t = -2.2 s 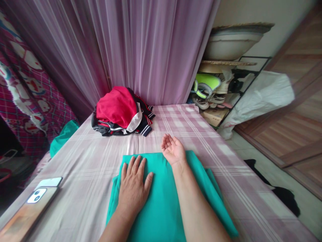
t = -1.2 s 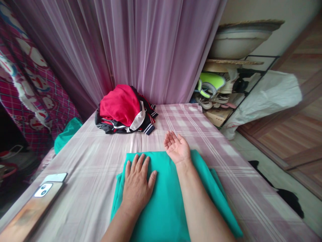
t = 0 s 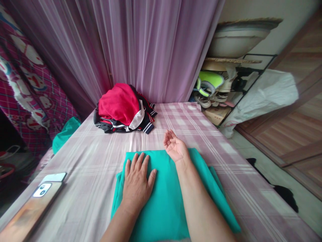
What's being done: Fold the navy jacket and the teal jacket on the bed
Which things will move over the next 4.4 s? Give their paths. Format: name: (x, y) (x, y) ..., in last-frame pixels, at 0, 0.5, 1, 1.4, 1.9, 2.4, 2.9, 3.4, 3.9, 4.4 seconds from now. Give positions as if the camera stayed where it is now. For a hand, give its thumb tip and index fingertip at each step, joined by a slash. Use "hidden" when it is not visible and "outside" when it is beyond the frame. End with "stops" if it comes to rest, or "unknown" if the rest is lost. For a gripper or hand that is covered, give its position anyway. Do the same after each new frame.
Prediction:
right hand: (169, 141)/(172, 131) (169, 141)/(174, 137) (169, 140)/(175, 136) (169, 139)/(175, 136) (170, 139)/(175, 136) (170, 140)/(175, 136) (170, 140)/(175, 136) (157, 148)/(154, 145) (189, 163)/(187, 152) (173, 167)/(172, 152)

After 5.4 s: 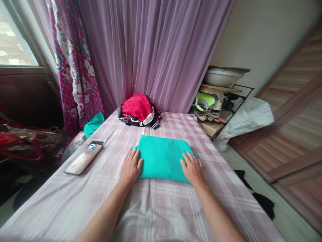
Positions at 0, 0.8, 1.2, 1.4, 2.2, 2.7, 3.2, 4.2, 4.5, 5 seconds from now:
folded teal jacket: (162, 158) (164, 158) (164, 152) (160, 156) (158, 157) (158, 157) (158, 157) (156, 156) (156, 157) (159, 158)
left hand: (141, 159)/(139, 150) (139, 157)/(138, 149) (137, 149)/(137, 140) (133, 153)/(131, 144) (152, 144)/(148, 138) (152, 144)/(149, 138) (152, 143)/(149, 138) (142, 140)/(138, 138) (140, 142)/(135, 143) (132, 156)/(127, 164)
right hand: (183, 160)/(182, 154) (191, 159)/(191, 159) (190, 151)/(190, 150) (187, 155)/(189, 151) (161, 140)/(161, 136) (160, 142)/(161, 139) (161, 142)/(161, 139) (177, 166)/(168, 156) (184, 161)/(175, 152) (191, 151)/(193, 152)

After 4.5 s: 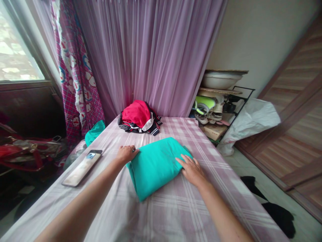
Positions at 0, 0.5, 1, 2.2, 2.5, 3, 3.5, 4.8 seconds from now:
folded teal jacket: (156, 165) (159, 166) (160, 165) (181, 125) stops
left hand: (139, 150)/(135, 151) (130, 165)/(126, 173) (139, 170)/(133, 159) (161, 136)/(162, 132) (160, 139)/(163, 140) (154, 149)/(157, 150) (134, 164)/(135, 159) (125, 170)/(122, 161)
right hand: (185, 169)/(175, 159) (193, 157)/(195, 158) (187, 157)/(189, 160) (196, 137)/(198, 135) (194, 140)/(194, 138) (184, 149)/(184, 147) (182, 165)/(180, 160) (186, 161)/(184, 157)

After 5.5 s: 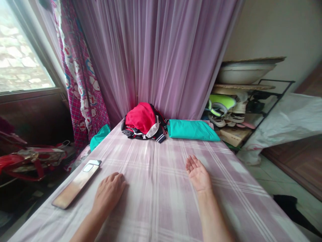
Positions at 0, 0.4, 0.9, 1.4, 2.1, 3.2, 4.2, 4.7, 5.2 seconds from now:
red, white and navy zip jacket: (142, 119) (142, 119) (142, 118) (153, 124) (160, 153) (161, 175) (155, 175) (158, 176) (153, 175)
left hand: (124, 182)/(123, 177) (146, 145)/(145, 141) (147, 132)/(147, 134) (158, 143)/(156, 145) (144, 142)/(140, 137) (143, 150)/(142, 147) (117, 154)/(119, 151) (146, 135)/(147, 134) (92, 156)/(96, 154)

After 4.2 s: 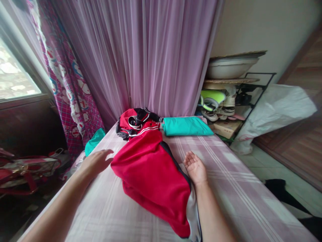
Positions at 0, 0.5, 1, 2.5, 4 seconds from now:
red, white and navy zip jacket: (153, 175) (157, 174) (151, 175) (138, 185) (155, 172)
left hand: (113, 158)/(115, 154) (141, 135)/(141, 134) (86, 162)/(90, 160) (103, 203)/(99, 204) (123, 154)/(119, 154)
right hand: (192, 155)/(191, 152) (192, 154)/(190, 152) (188, 155)/(188, 153) (172, 178)/(171, 176) (171, 150)/(173, 148)

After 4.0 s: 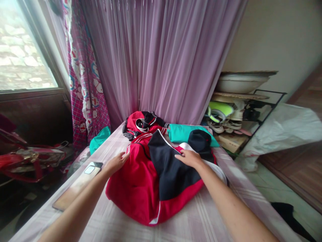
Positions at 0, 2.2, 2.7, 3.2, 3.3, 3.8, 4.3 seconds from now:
red, white and navy zip jacket: (160, 176) (166, 189) (166, 180) (160, 161) (156, 163) (159, 175) (160, 177)
left hand: (129, 154)/(125, 154) (134, 143)/(137, 141) (143, 146)/(142, 147) (124, 113)/(120, 114) (126, 118)/(121, 116) (139, 170)/(140, 168) (146, 191)/(148, 183)

